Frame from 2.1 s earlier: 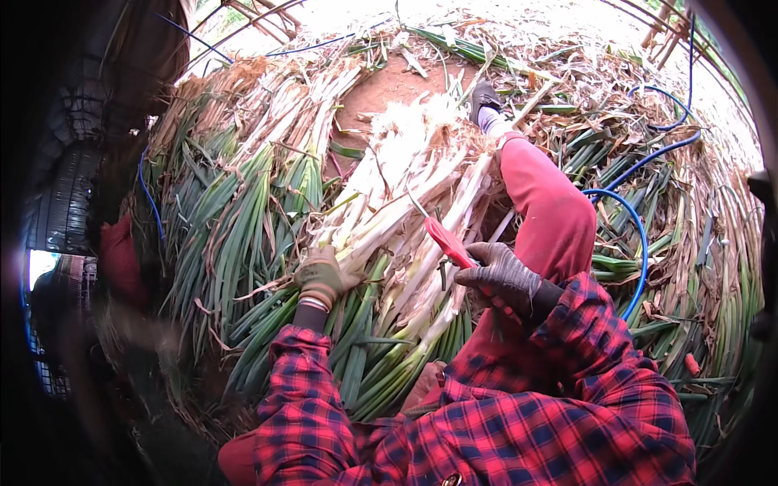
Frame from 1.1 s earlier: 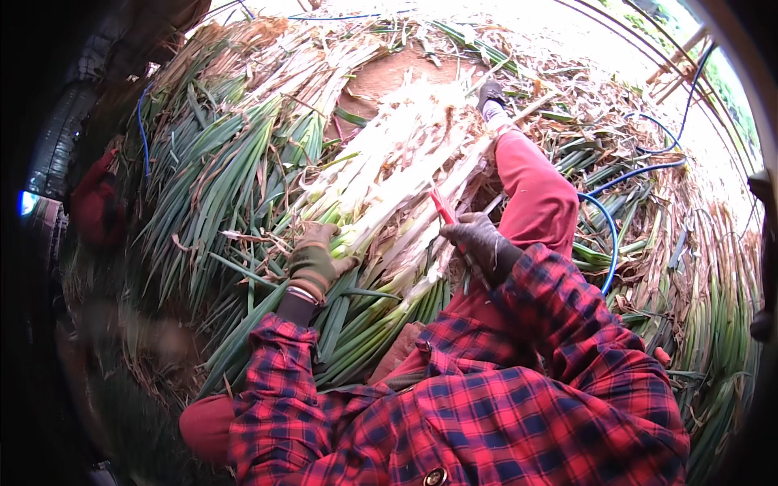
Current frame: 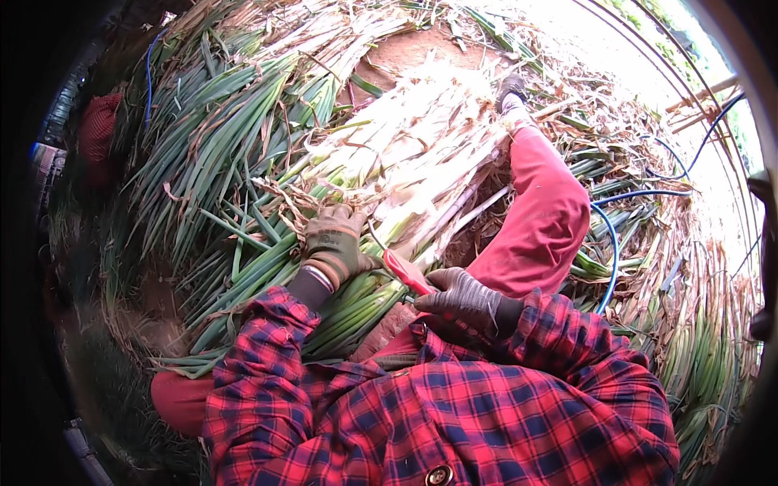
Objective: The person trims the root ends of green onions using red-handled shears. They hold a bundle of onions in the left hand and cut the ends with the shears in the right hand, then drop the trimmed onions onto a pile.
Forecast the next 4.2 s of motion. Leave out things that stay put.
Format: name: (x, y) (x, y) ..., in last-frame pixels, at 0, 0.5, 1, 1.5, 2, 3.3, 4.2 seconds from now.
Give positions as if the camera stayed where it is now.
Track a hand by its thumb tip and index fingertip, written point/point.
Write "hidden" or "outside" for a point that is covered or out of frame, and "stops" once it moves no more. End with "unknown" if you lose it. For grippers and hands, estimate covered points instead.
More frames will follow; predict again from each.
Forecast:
red-handled tool with metal tip: (406, 273) (420, 245) (402, 264) (415, 250) (384, 291) (466, 187) (454, 196)
bunch of green onions: (365, 225) (367, 216) (360, 206) (355, 204) (339, 208) (341, 221) (269, 218)
left hand: (376, 259)/(362, 212) (369, 234)/(352, 211) (349, 222)/(345, 202) (350, 231)/(342, 203) (333, 240)/(329, 207) (340, 236)/(336, 218) (254, 255)/(252, 228)
right hand: (414, 304)/(422, 300) (422, 273)/(432, 273) (409, 298)/(419, 296) (412, 281)/(419, 280) (400, 324)/(402, 313) (457, 203)/(464, 208) (452, 217)/(458, 219)

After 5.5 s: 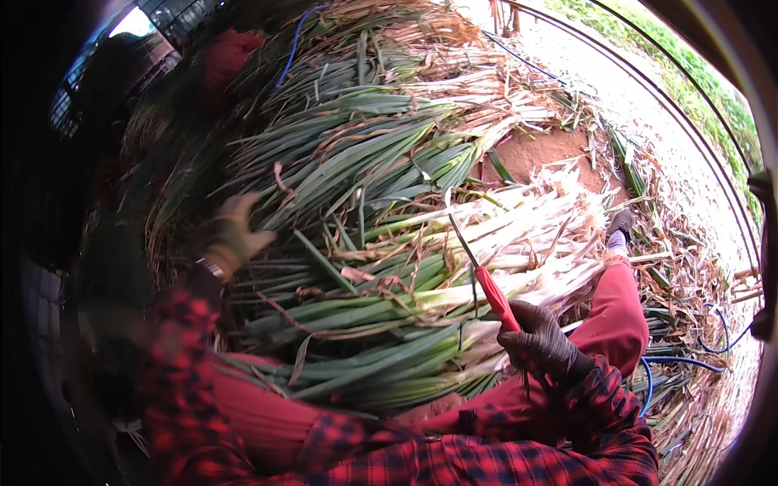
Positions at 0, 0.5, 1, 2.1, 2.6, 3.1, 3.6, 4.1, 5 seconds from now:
red-handled tool with metal tip: (495, 298) (505, 273) (502, 274) (550, 288) (522, 333) (536, 299) (567, 275) (517, 301) (495, 302)
blue air hose: (649, 382) (655, 341) (656, 361) (655, 399) (646, 413) (644, 410) (647, 395) (649, 368) (658, 382)
large bundle of unpeeled green onions: (383, 128) (406, 123) (351, 186) (368, 140) stops
left hand: (267, 235)/(256, 194) (354, 186)/(344, 162) (300, 279)/(290, 266) (371, 318)/(380, 296) (389, 306)/(379, 292) (387, 301)/(375, 306) (386, 310)/(370, 309) (406, 207)/(401, 184) (360, 203)/(352, 179)
right hand: (501, 337)/(493, 316) (506, 308)/(499, 293) (503, 309)/(497, 299) (539, 311)/(537, 314) (505, 356)/(504, 354) (524, 315)/(526, 322) (555, 284)/(551, 292) (514, 329)/(514, 329) (492, 333)/(491, 323)

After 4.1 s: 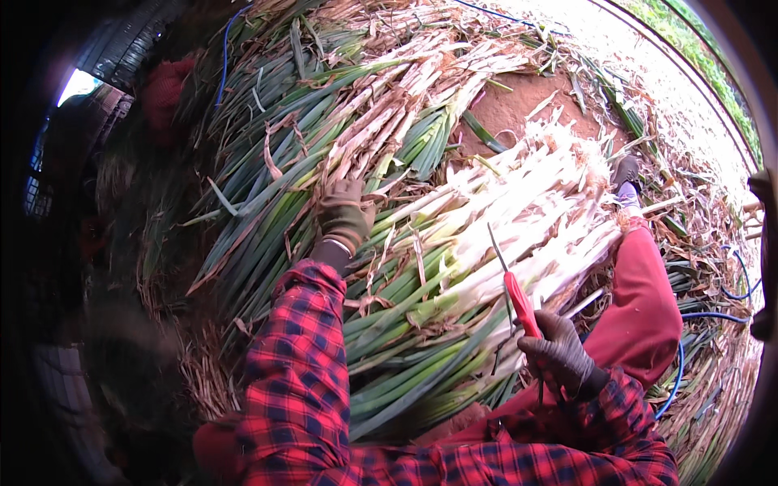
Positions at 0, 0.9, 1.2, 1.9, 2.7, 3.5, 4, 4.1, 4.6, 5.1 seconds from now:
red-handled tool with metal tip: (520, 304) (495, 310) (534, 293) (453, 385) (538, 269) (548, 227) (450, 385) (473, 352) (445, 382) (508, 298)
blue air hose: (681, 364) (688, 369) (688, 384) (677, 400) (680, 389) (679, 372) (673, 399) (676, 398) (672, 402) (674, 387)
bunch of green onions: (346, 176) (334, 181) (346, 234) (397, 273) (413, 294) (402, 284) (408, 277) (410, 277) (392, 267) (405, 270)
left hand: (370, 206)/(359, 183) (316, 220)/(302, 193) (322, 283)/(320, 254) (379, 295)/(370, 287) (383, 330)/(377, 299) (380, 314)/(373, 301) (393, 303)/(384, 284) (393, 305)/(382, 283) (366, 271)/(366, 267) (384, 280)/(373, 277)
right hand: (522, 340)/(523, 335) (498, 349)/(495, 332) (530, 329)/(524, 321) (466, 409)/(466, 393) (530, 292)/(531, 295) (537, 240)/(542, 252) (456, 421)/(455, 401) (474, 388)/(479, 382) (454, 420)/(455, 408) (500, 323)/(506, 326)

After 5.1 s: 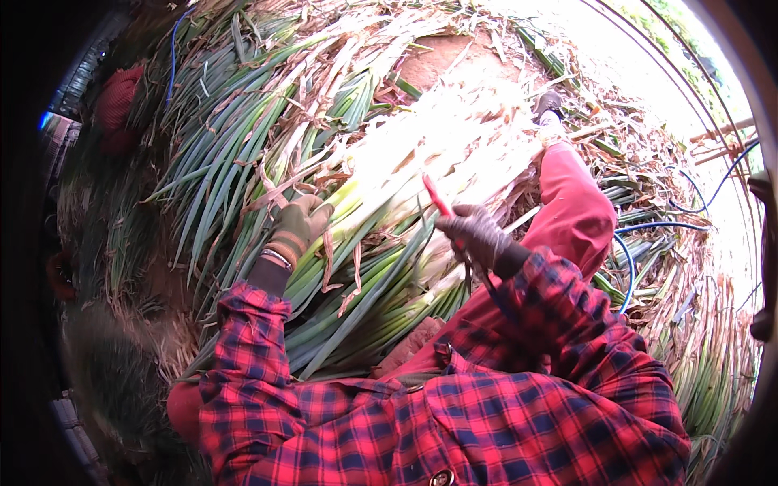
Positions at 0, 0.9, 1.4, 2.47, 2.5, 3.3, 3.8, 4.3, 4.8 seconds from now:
red-handled tool with metal tip: (438, 199) (466, 148) (461, 158) (483, 189) (486, 192) (439, 288) (447, 267) (474, 210) (477, 190)
blue air hose: (631, 265) (635, 261) (630, 255) (644, 260) (645, 262) (640, 282) (638, 283) (639, 279) (638, 272)
bunch of green onions: (348, 198) (359, 210) (367, 220) hidden hidden hidden hidden hidden hidden
bunch of green onions: hidden hidden hidden (358, 179) (366, 185) (377, 209) (370, 208) (363, 202) (361, 202)
left hand: (329, 207)/(321, 210) (343, 214)/(335, 221) (353, 227)/(339, 230) (349, 191)/(342, 200) (365, 194)/(356, 207) (375, 238)/(366, 218) (376, 227)/(374, 219) (369, 219)/(360, 217) (359, 219)/(357, 220)
right hand: (434, 222)/(442, 228) (461, 158)/(465, 166) (458, 176)/(465, 184) (479, 217)/(480, 224) (482, 220)/(484, 228) (444, 323)/(443, 308) (450, 304)/(454, 302) (468, 230)/(475, 236) (470, 207)/(478, 216)

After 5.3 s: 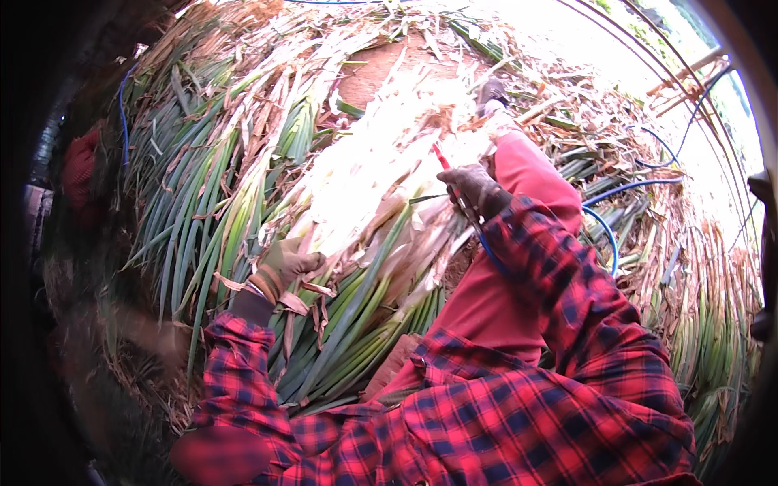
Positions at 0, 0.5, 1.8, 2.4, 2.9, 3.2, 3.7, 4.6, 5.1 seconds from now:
red-handled tool with metal tip: (442, 160) (428, 192) (421, 256) (433, 175) (442, 155) (440, 163) (453, 147) (405, 244) (393, 265)
blue air hose: (611, 238) (593, 225) (624, 260) (618, 254) (618, 251) (618, 252) (618, 248) (615, 253) (611, 251)
bunch of green onions: hidden (252, 176) (329, 216) (337, 212) (341, 213) (338, 222) (341, 222) stops
left hand: (318, 253)/(317, 255) (259, 188)/(239, 170) (319, 224)/(321, 225) (315, 224)/(315, 231) (318, 229)/(319, 232) (323, 240)/(306, 224) (337, 243)/(324, 224) (337, 226)/(331, 218) (338, 231)/(325, 216)
right hand: (438, 175)/(447, 184) (432, 217)/(434, 223) (425, 291)/(426, 289) (424, 189)/(433, 201) (433, 169)/(440, 179) (432, 179)/(438, 187) (442, 159)/(449, 168) (409, 274)/(414, 273) (404, 299)/(410, 295)

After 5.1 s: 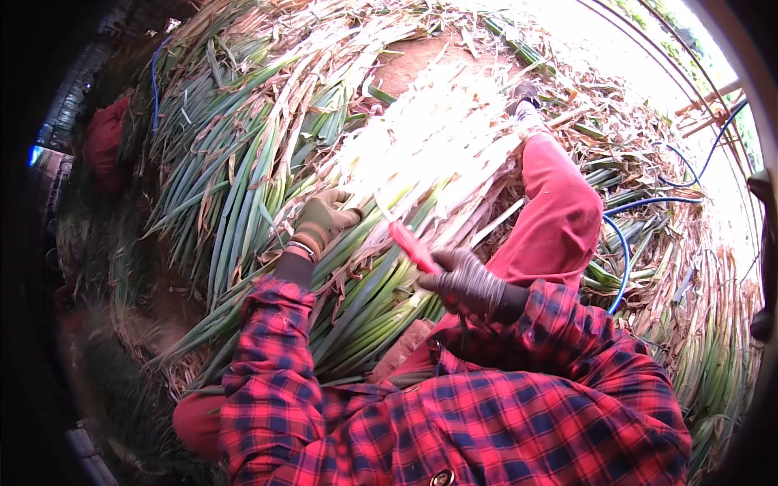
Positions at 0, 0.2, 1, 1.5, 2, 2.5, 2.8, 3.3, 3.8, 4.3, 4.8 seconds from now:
red-handled tool with metal tip: (411, 247) (432, 210) (476, 135) (481, 184) (467, 182) (461, 192) (469, 201) (421, 238) (448, 178) (476, 135) (396, 285)
blue air hose: (625, 250) (626, 250) (627, 245) (610, 232) (588, 211) (621, 228) (638, 257) (633, 265) (631, 257) (631, 249) (623, 261)
bunch of green onions: hidden hidden hidden (254, 172) (272, 133) (241, 153) (308, 195) (332, 233) (342, 226) (341, 228) (331, 232)
left hand: (359, 212)/(346, 197) (357, 210)/(348, 199) (355, 216)/(345, 204) (346, 199)/(347, 195) (281, 152)/(261, 136) (240, 199)/(239, 164) (292, 250)/(286, 196) (326, 267)/(314, 220) (328, 268)/(318, 221) (332, 269)/(327, 218) (331, 249)/(316, 222)
right hand: (420, 281)/(425, 279) (429, 235)/(438, 238) (466, 146)/(471, 155) (481, 210)/(479, 213) (469, 207)/(471, 215) (463, 223)/(457, 220) (467, 231)/(470, 232) (425, 273)/(425, 270) (442, 197)/(447, 205) (465, 140)/(471, 150) (408, 322)/(411, 313)

